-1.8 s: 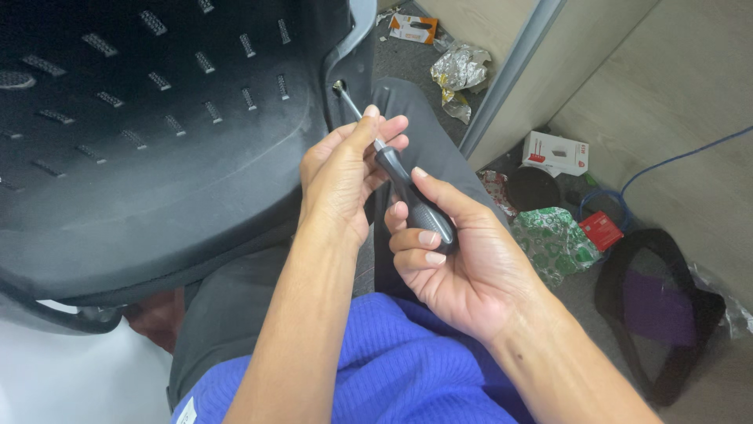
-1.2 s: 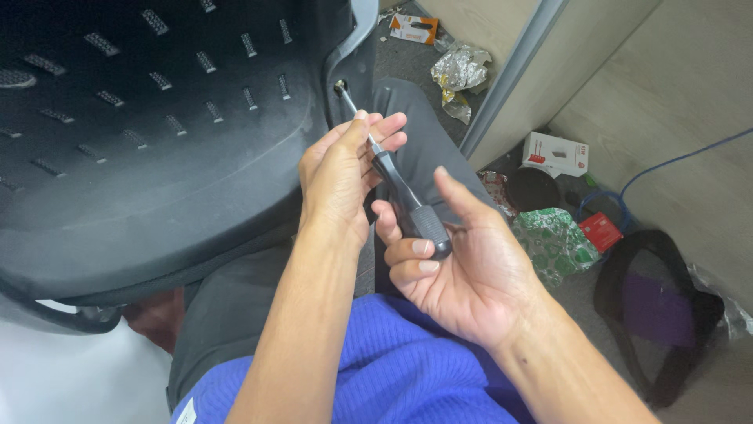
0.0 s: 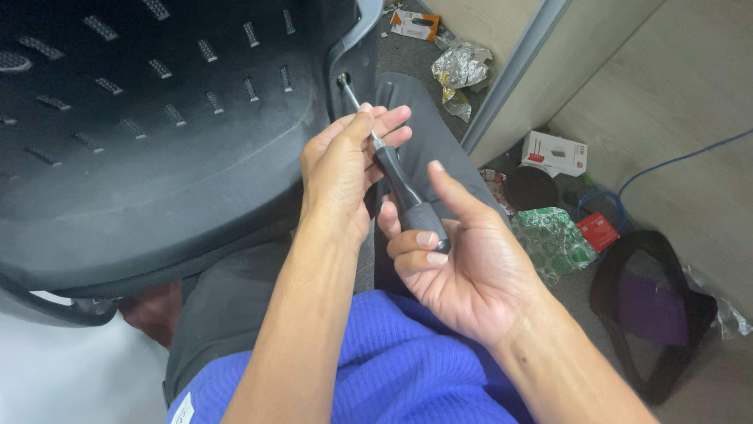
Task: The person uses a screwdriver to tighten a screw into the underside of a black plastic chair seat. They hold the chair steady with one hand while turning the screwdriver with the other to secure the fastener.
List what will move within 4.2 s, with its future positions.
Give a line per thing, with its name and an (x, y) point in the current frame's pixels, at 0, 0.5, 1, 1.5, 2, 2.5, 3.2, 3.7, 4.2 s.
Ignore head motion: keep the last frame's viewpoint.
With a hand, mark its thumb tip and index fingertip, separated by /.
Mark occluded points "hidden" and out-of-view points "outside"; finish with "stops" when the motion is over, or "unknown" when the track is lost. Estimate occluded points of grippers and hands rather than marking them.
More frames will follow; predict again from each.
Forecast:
right hand: (439, 169)/(393, 194) (439, 169)/(385, 200) (427, 175)/(388, 187) (421, 172)/(387, 186) (426, 165)/(393, 181) (420, 168)/(389, 185) (428, 173)/(391, 198) (427, 167)/(389, 186) (417, 169)/(387, 184)

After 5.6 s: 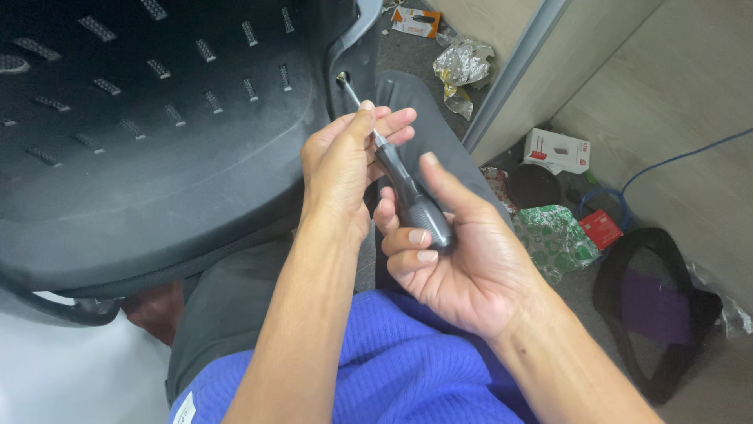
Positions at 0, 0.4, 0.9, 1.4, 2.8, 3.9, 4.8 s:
right hand: (433, 162)/(392, 194) (426, 165)/(391, 186) (438, 160)/(383, 198) (433, 178)/(390, 204) (424, 173)/(385, 183) (429, 178)/(389, 196) (425, 173)/(385, 185)

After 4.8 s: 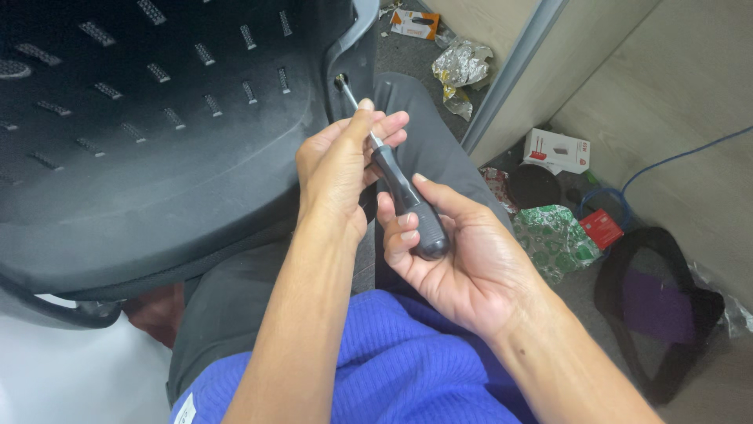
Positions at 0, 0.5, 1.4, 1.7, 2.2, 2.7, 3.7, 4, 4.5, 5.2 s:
right hand: (423, 175)/(383, 187) (416, 173)/(385, 190) (423, 171)/(393, 193) (417, 171)/(390, 184) (411, 178)/(385, 189) (417, 177)/(386, 194) (431, 167)/(387, 195) (420, 171)/(385, 185) (415, 170)/(389, 182) (424, 182)/(396, 201)

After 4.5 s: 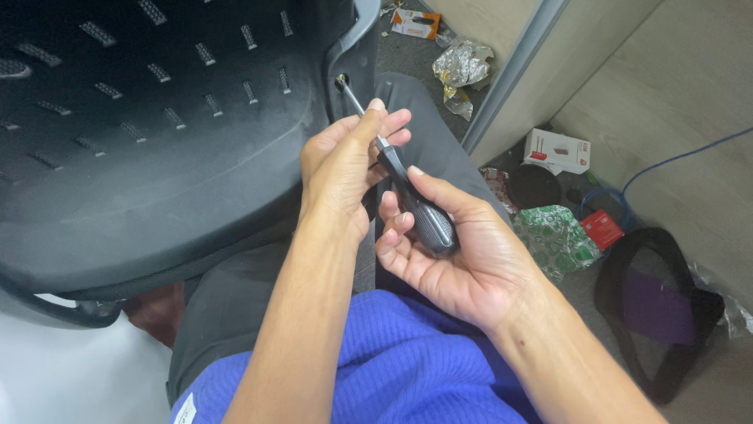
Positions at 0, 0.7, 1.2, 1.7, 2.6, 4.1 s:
right hand: (418, 170)/(392, 182) (427, 182)/(399, 201) (431, 174)/(393, 196) (437, 167)/(387, 196) (435, 168)/(391, 199) (424, 172)/(391, 196)

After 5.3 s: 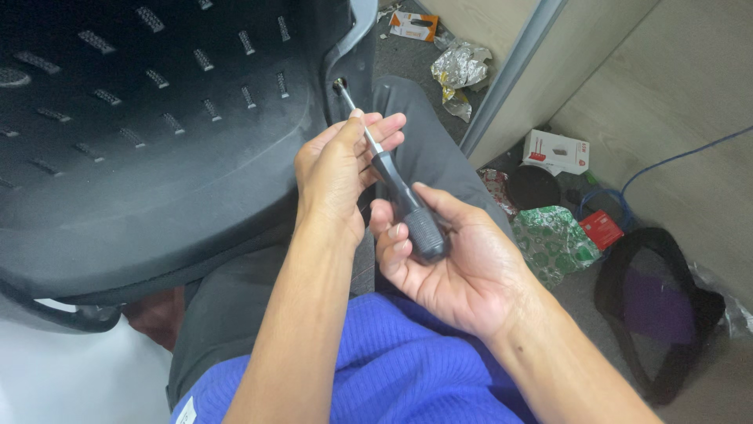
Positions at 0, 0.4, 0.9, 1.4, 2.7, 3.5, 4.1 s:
right hand: (417, 183)/(382, 204) (423, 184)/(377, 212) (416, 183)/(377, 197) (421, 180)/(384, 196) (415, 168)/(384, 191) (419, 175)/(386, 193) (438, 164)/(379, 200)

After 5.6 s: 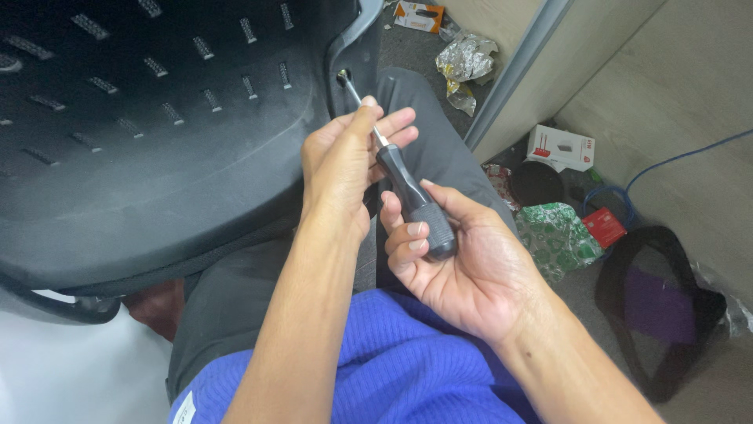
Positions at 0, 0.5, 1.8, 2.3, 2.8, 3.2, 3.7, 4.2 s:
right hand: (427, 178)/(386, 194) (422, 182)/(385, 198) (433, 166)/(375, 205) (436, 181)/(388, 211) (429, 181)/(384, 203) (426, 178)/(375, 202) (422, 165)/(383, 185) (417, 162)/(380, 185)

